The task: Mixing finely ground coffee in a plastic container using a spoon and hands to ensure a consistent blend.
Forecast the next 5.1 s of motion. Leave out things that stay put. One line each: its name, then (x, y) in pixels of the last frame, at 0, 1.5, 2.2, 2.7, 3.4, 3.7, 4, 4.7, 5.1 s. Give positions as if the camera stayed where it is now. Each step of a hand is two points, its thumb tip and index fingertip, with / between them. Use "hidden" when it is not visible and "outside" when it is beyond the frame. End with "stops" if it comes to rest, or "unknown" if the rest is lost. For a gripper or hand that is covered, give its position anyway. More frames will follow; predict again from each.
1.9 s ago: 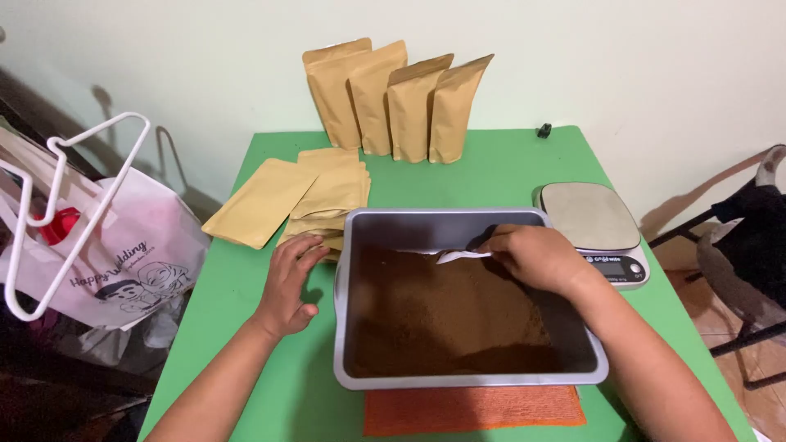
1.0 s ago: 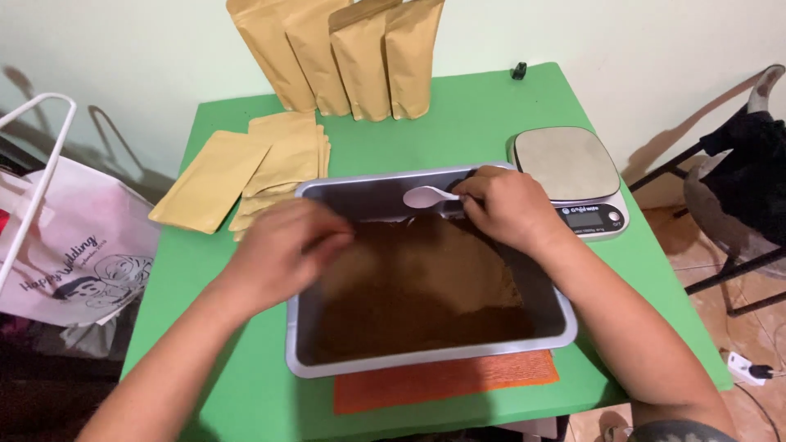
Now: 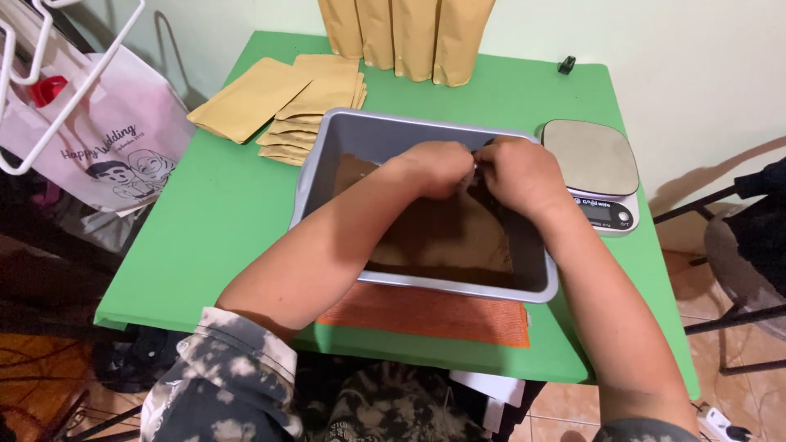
white plastic spoon: (475, 166) (473, 167) (469, 168) (465, 171) (464, 167) (459, 166) (457, 167) (479, 168) (498, 156)
left hand: (456, 184)/(449, 188) (460, 203)/(455, 196) (458, 185)/(445, 179) (447, 195)/(442, 180) (442, 181)/(439, 184) (433, 175)/(429, 174) (435, 181)/(427, 174) (430, 188)/(410, 188) (370, 197)/(350, 192)
right hand: (489, 167)/(478, 164) (481, 166)/(474, 166) (484, 173)/(476, 165) (485, 173)/(476, 165) (483, 169)/(475, 168) (480, 168)/(474, 168) (480, 168)/(475, 168) (494, 167)/(500, 163) (532, 161)/(535, 162)

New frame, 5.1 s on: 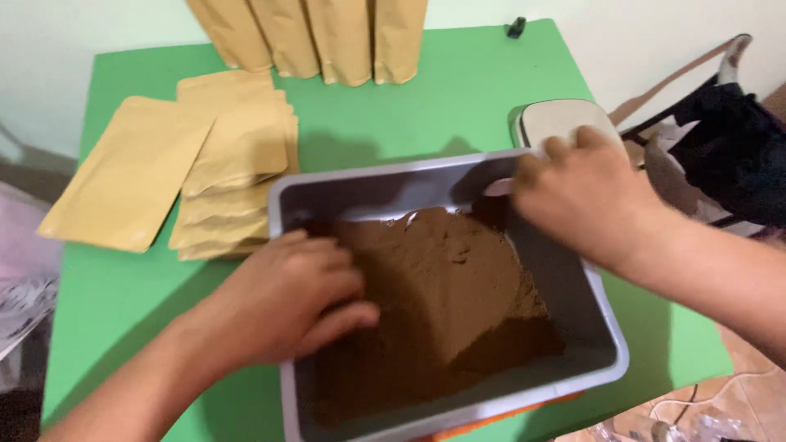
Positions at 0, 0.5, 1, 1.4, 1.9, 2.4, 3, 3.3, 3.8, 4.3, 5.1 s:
white plastic spoon: (501, 188) (510, 257) (484, 315) (405, 322) (446, 313) (411, 303) (403, 251) (401, 308) (415, 270) (399, 308) (333, 251)
left hand: (378, 318)/(342, 308) (278, 420)/(317, 331) outside/(304, 334) (280, 436)/(303, 323) (278, 438)/(299, 327) (284, 435)/(302, 324) (291, 435)/(309, 326) (289, 441)/(307, 330) outside/(307, 330) (287, 438)/(307, 327) (274, 422)/(318, 322)
right hand: (545, 189)/(551, 192) (552, 253)/(556, 265) (494, 315)/(518, 306) (443, 294)/(452, 302) (447, 299)/(452, 289) (408, 266)/(430, 267) (415, 235)/(419, 244) (412, 274)/(415, 283) (432, 232)/(435, 245) (417, 272)/(416, 284) (345, 245)/(353, 242)

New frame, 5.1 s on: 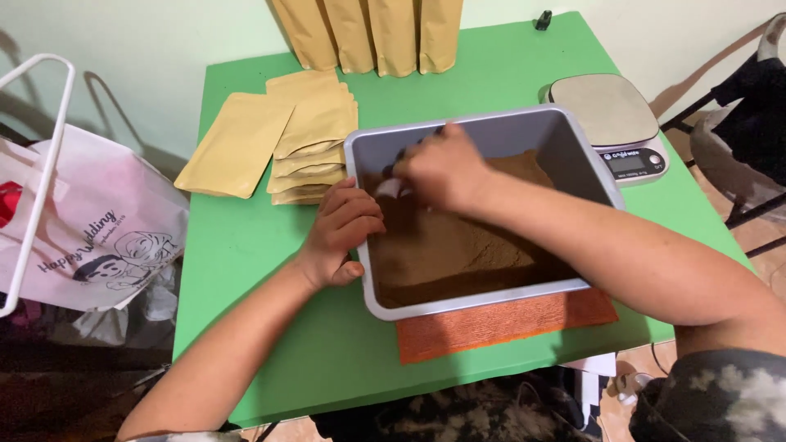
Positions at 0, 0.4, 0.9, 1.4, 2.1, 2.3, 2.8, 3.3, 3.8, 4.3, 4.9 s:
white plastic spoon: (392, 187) (519, 163) (549, 243) (518, 189) (473, 168) (454, 165) (403, 180) (398, 199) (403, 182) (474, 178) (432, 214)
right hand: (401, 181)/(407, 180) (543, 137)/(545, 149) (547, 235)/(549, 239) (553, 170)/(561, 170) (499, 147)/(503, 156) (484, 150)/(486, 155) (434, 171)/(438, 166) (422, 184)/(422, 188) (426, 171)/(437, 175) (488, 174)/(494, 170) (433, 223)/(429, 229)

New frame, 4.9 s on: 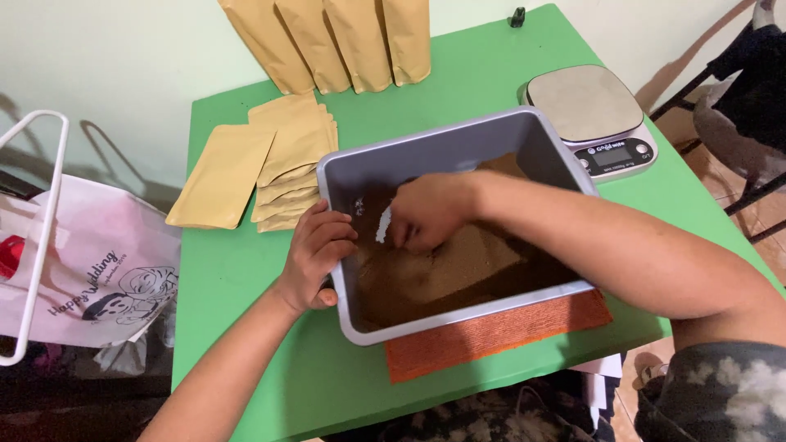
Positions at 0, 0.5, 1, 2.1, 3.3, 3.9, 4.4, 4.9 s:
white plastic spoon: (409, 233) (397, 232) (387, 230) (428, 198) (467, 183) (488, 198) (503, 207) (515, 209)
right hand: (409, 242)/(408, 248) (392, 256)/(393, 257) (394, 223)/(394, 225) (446, 183)/(459, 177) (479, 174)/(499, 169) (391, 226)/(410, 224) (515, 195)/(522, 189) (395, 228)/(409, 238)

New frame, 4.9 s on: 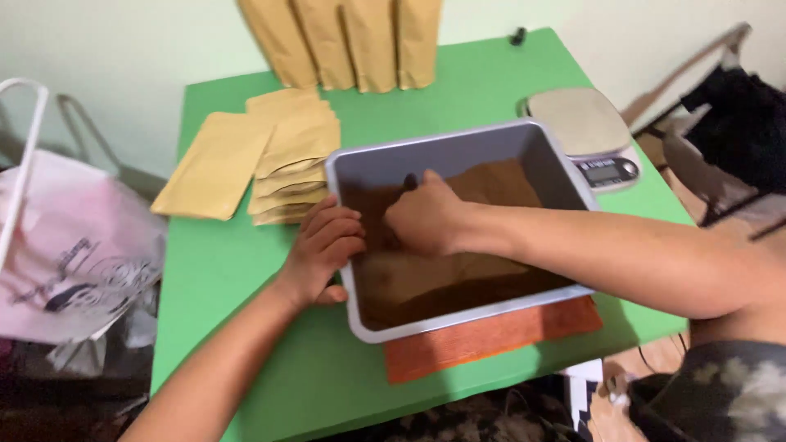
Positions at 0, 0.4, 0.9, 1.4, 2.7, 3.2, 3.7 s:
white plastic spoon: (516, 214) (528, 216) (465, 261) hidden (554, 240) (611, 196) (611, 196)
left hand: (338, 311)/(362, 248) (342, 309)/(364, 248) (339, 308)/(363, 247) (340, 311)/(359, 248) (456, 215)/(452, 206) (396, 127)/(437, 111) (423, 74)/(450, 61)
right hand: (399, 227)/(412, 238) (517, 202)/(526, 208) (456, 246)/(460, 248) (462, 169)/(469, 178) (549, 211)/(556, 206) (471, 221)/(430, 167) (548, 209)/(494, 111)

